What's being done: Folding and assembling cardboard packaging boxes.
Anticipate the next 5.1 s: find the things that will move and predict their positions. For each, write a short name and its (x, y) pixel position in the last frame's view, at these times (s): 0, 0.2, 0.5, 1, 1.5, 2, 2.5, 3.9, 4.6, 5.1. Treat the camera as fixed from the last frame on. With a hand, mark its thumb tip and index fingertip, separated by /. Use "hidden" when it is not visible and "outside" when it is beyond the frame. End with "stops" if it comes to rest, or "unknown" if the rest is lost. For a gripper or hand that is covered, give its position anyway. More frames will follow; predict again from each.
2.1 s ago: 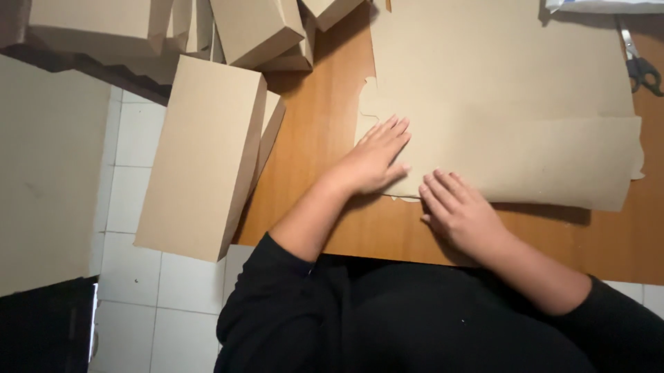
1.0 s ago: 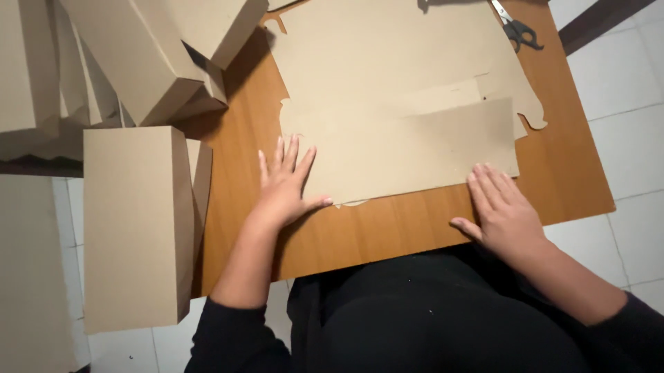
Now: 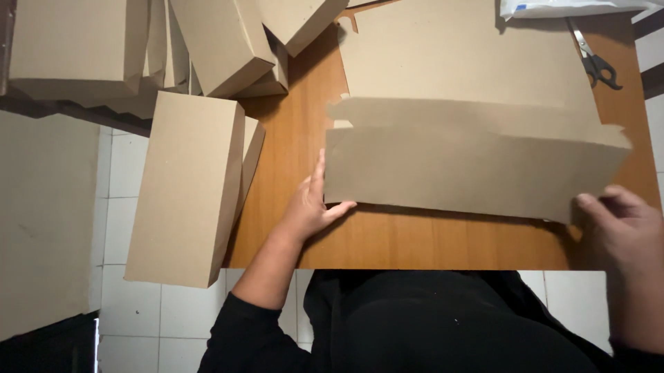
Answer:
die-cut brown cardboard box blank: (472, 161) (481, 147) (476, 138) (465, 130) (463, 132) (463, 133) (464, 134) (450, 129) (454, 131) (450, 126)
left hand: (354, 206)/(321, 148) (351, 195)/(309, 144) (353, 184)/(338, 150) (376, 168)/(362, 143) (412, 167)/(403, 134) (408, 169)/(400, 134) (408, 171)/(402, 136) (414, 178)/(400, 131) (385, 183)/(380, 146) (354, 182)/(354, 156)
right hand: (589, 200)/(593, 197) (598, 213)/(601, 202) (587, 182)/(582, 188) (564, 133)/(567, 144) (558, 158)/(561, 152) (554, 153)/(561, 157) (554, 154)/(560, 157) (409, 231)/(430, 178) (487, 221)/(519, 184) (526, 216)/(553, 181)

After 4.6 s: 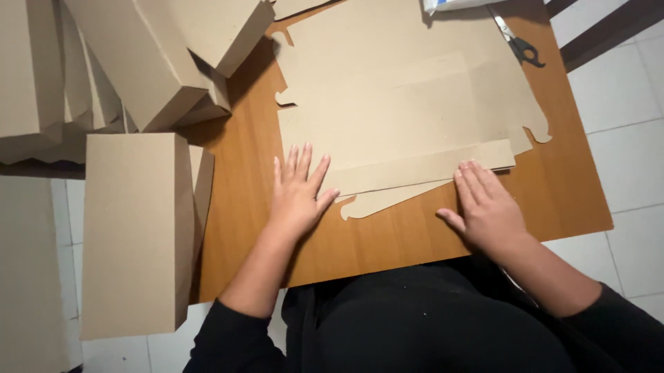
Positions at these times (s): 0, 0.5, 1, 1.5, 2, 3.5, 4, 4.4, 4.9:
die-cut brown cardboard box blank: (392, 130) (388, 126) (377, 139) (391, 124) (402, 138) (387, 142) (393, 131) (390, 130) (394, 127)
left hand: (337, 191)/(326, 155) (307, 195)/(303, 169) (387, 205)/(371, 158) (376, 168)/(389, 150) (393, 208)/(410, 196) (336, 231)/(342, 217) (376, 219)/(354, 220) (368, 214)/(336, 199) (323, 216)/(307, 204)
right hand: (439, 211)/(461, 170) (473, 199)/(491, 162) (477, 170)/(478, 178) (474, 159)/(481, 133) (459, 124)/(461, 111) (425, 220)/(413, 206) (399, 213)/(417, 211) (394, 203)/(412, 189) (467, 183)/(476, 179)

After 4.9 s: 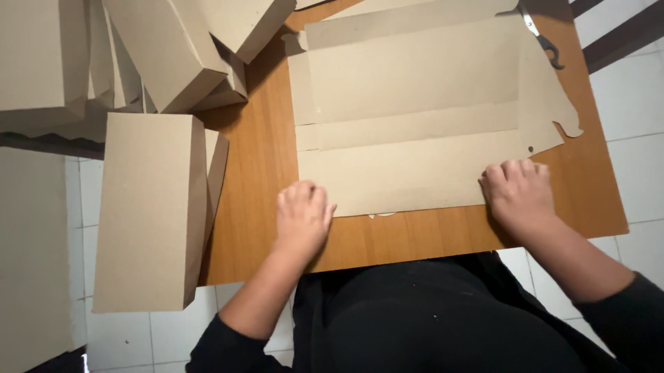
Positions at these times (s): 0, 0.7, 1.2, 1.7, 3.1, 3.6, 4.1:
die-cut brown cardboard box blank: (413, 119) (406, 123) (397, 117) (422, 133) (432, 101) (437, 102) (409, 110)
left hand: (336, 206)/(321, 192) (396, 185)/(378, 189) (388, 192)/(371, 196) (394, 224)/(383, 213) (387, 203)/(360, 189) (377, 207)/(353, 189) (373, 188)/(353, 197)
right hand: (484, 180)/(493, 176) (494, 210)/(506, 199) (501, 195)/(510, 182) (516, 181)/(507, 168) (395, 194)/(421, 183) (419, 194)/(445, 180) (426, 230)/(427, 193)

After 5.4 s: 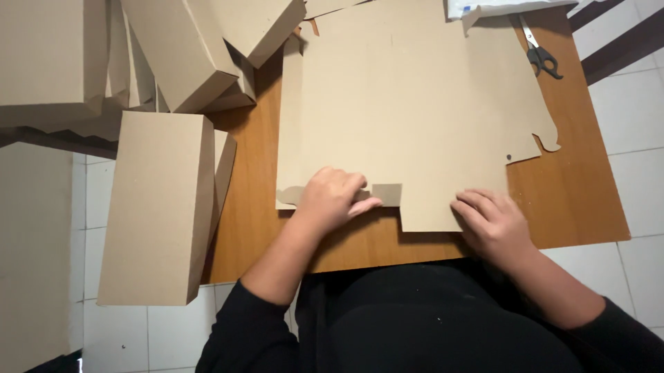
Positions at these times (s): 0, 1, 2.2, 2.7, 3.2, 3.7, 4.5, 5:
die-cut brown cardboard box blank: (403, 119) (394, 115) (391, 114) (398, 130) (475, 77) (452, 88) (425, 142) (439, 131)
left hand: (380, 203)/(357, 189) (417, 204)/(402, 182) (400, 202)/(408, 182) (407, 232)/(410, 227) (433, 218)/(433, 179) (364, 161)/(375, 151) (304, 143)/(313, 130) (370, 219)/(355, 216)
right hand: (461, 231)/(450, 202) (454, 206)/(486, 197) (480, 195)/(486, 189) (497, 131)/(503, 145) (469, 182)/(484, 161) (454, 224)/(463, 216) (419, 236)/(405, 224) (396, 212)/(416, 208)

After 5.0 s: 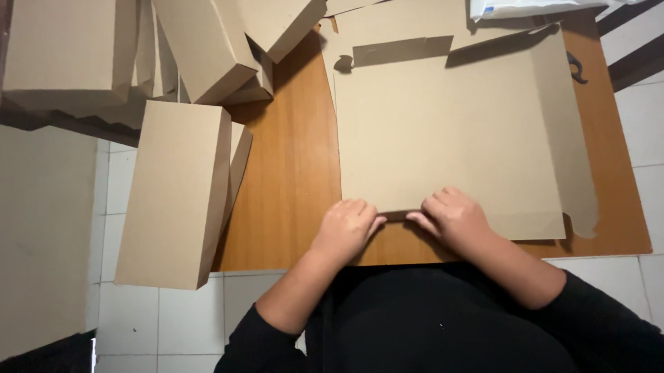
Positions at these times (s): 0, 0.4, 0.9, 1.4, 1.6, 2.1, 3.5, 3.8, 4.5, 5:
die-cut brown cardboard box blank: (459, 137) (458, 135) (455, 139) (429, 140) (427, 142) (428, 141) (409, 148) (410, 143) stops
left hand: (384, 222)/(369, 218) (394, 219)/(365, 203) (394, 221)/(371, 197) (396, 202)/(376, 209) (396, 209)/(375, 217) (423, 225)/(392, 211) (427, 256)/(413, 232) (443, 229)/(420, 211) (425, 227)/(407, 202) (458, 234)/(441, 220)
right hand: (411, 216)/(431, 213) (405, 215)/(434, 192) (429, 214)/(461, 198) (446, 235)/(450, 223) (423, 230)/(446, 210) (422, 221)/(439, 197) (471, 238)/(477, 235) (453, 228)/(478, 213) (493, 275)/(512, 229) (503, 254)/(506, 237)

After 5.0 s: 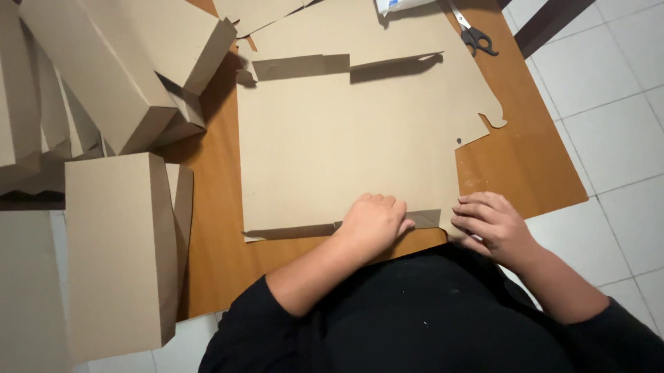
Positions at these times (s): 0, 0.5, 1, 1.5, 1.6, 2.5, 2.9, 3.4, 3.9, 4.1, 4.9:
die-cut brown cardboard box blank: (348, 147) (344, 145) (336, 142) (329, 142) (327, 142) (330, 147) (359, 122) (356, 114) (347, 121) (346, 114) (343, 120)
left hand: (412, 225)/(394, 215) (409, 222)/(396, 215) (407, 209)/(400, 207) (409, 204)/(403, 206) (408, 204)/(401, 207) (380, 217)/(370, 203) (287, 237)/(295, 217) (358, 220)/(367, 205) (391, 226)/(385, 219) (397, 203)/(391, 202) (387, 209)/(376, 209)
right hand: (456, 236)/(456, 219) (452, 213)/(460, 198) (451, 210)/(452, 204) (430, 205)/(437, 201) (427, 206)/(434, 201) (445, 191)/(450, 186) (485, 130)/(491, 130) (388, 241)/(378, 222) (432, 226)/(429, 218) (431, 212)/(437, 206) (420, 211)/(425, 207)

